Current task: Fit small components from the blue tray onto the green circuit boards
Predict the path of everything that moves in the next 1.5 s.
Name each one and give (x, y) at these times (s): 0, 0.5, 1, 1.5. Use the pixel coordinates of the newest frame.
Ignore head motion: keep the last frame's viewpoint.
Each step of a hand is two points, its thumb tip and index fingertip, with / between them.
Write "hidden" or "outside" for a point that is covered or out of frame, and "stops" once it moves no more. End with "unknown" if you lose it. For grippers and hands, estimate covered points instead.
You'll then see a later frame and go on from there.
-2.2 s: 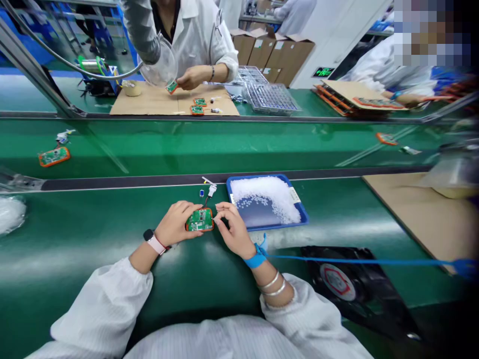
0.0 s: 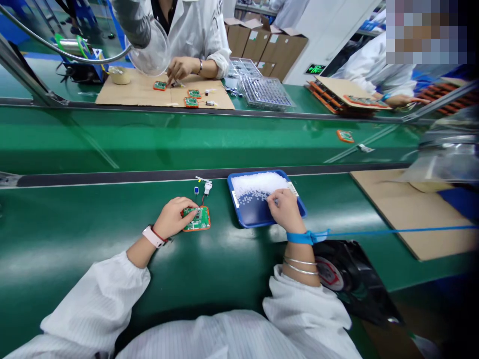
green circuit board in orange housing: (197, 219) (196, 221) (196, 218) (181, 141)
left hand: (197, 211)/(199, 210) (198, 211)/(199, 214) (200, 223)/(199, 208) (188, 151)/(176, 135)
right hand: (269, 198)/(269, 203) (202, 211)/(201, 215) (207, 209)/(206, 213) (235, 200)/(233, 197)

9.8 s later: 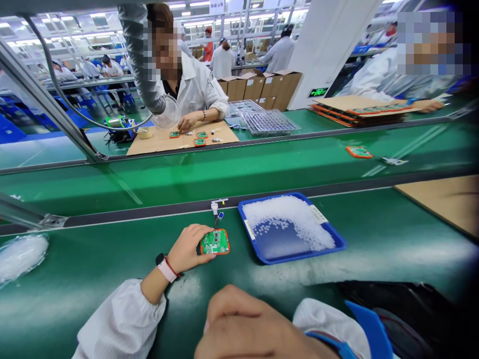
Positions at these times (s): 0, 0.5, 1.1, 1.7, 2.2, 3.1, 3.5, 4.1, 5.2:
green circuit board in orange housing: (214, 242) (217, 248) (202, 254) (195, 255) (189, 269) (195, 260) (199, 256) (205, 255) (205, 250)
left hand: (216, 258)/(215, 232) (215, 256)/(215, 232) (215, 256)/(215, 232) (217, 258)/(216, 234) (217, 263)/(216, 237) (213, 238)/(217, 242) (213, 237)/(216, 242) (215, 238)/(217, 241) (215, 240)/(218, 241)

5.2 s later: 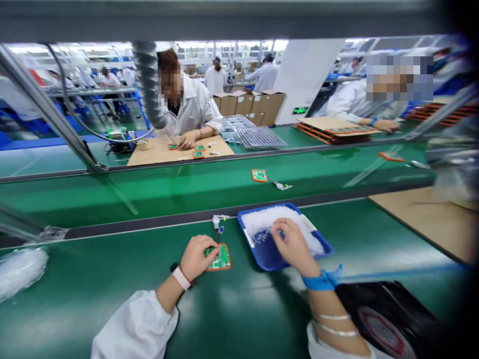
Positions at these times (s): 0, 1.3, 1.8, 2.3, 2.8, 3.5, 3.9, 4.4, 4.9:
green circuit board in orange housing: (218, 257) (216, 265) (224, 266) (207, 213) (162, 195) (95, 214) stops
left hand: (217, 249)/(219, 249) (214, 247)/(217, 251) (224, 278)/(221, 246) (200, 213)/(195, 201) (167, 202)/(162, 189) (198, 205)/(197, 202) (191, 204)/(187, 215) (168, 212)/(177, 212) (191, 218)/(195, 223)
right hand: (268, 229)/(267, 233) (220, 245)/(221, 253) (226, 237)/(224, 243) (227, 236)/(225, 243) (226, 238)/(225, 245) (223, 241)/(223, 249) (223, 244)/(225, 252) (228, 246)/(228, 253) (283, 227)/(284, 229)

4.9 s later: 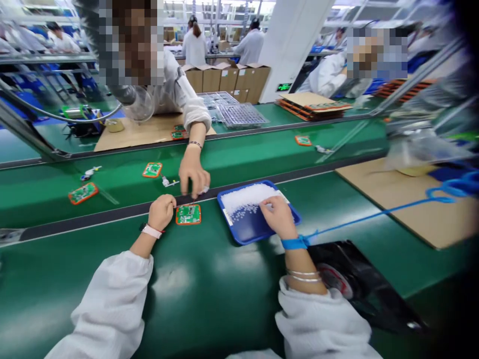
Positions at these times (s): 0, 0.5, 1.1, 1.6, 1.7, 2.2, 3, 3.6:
green circuit board in orange housing: (189, 214) (191, 218) (193, 238) stops
left hand: (172, 204)/(177, 208) (195, 228)/(193, 206) (198, 247)/(196, 228) (192, 232)/(194, 236) (192, 232)/(194, 236) (191, 232)/(193, 228) (192, 230)/(192, 231) (192, 231)/(194, 235)
right hand: (263, 204)/(263, 206) (259, 209)/(259, 214) (227, 216)/(226, 220) (197, 231)/(197, 237) (197, 231)/(197, 237) (234, 211)/(233, 215) (239, 212)/(238, 215) (197, 231)/(197, 236)

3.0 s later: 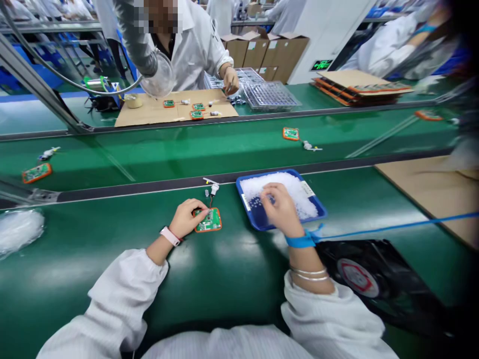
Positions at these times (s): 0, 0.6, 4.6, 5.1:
green circuit board in orange housing: (209, 220) (205, 222) (45, 167) (45, 167)
right hand: (258, 197)/(256, 201) (212, 212)/(212, 217) (218, 207)/(218, 214) (218, 206)/(219, 213)

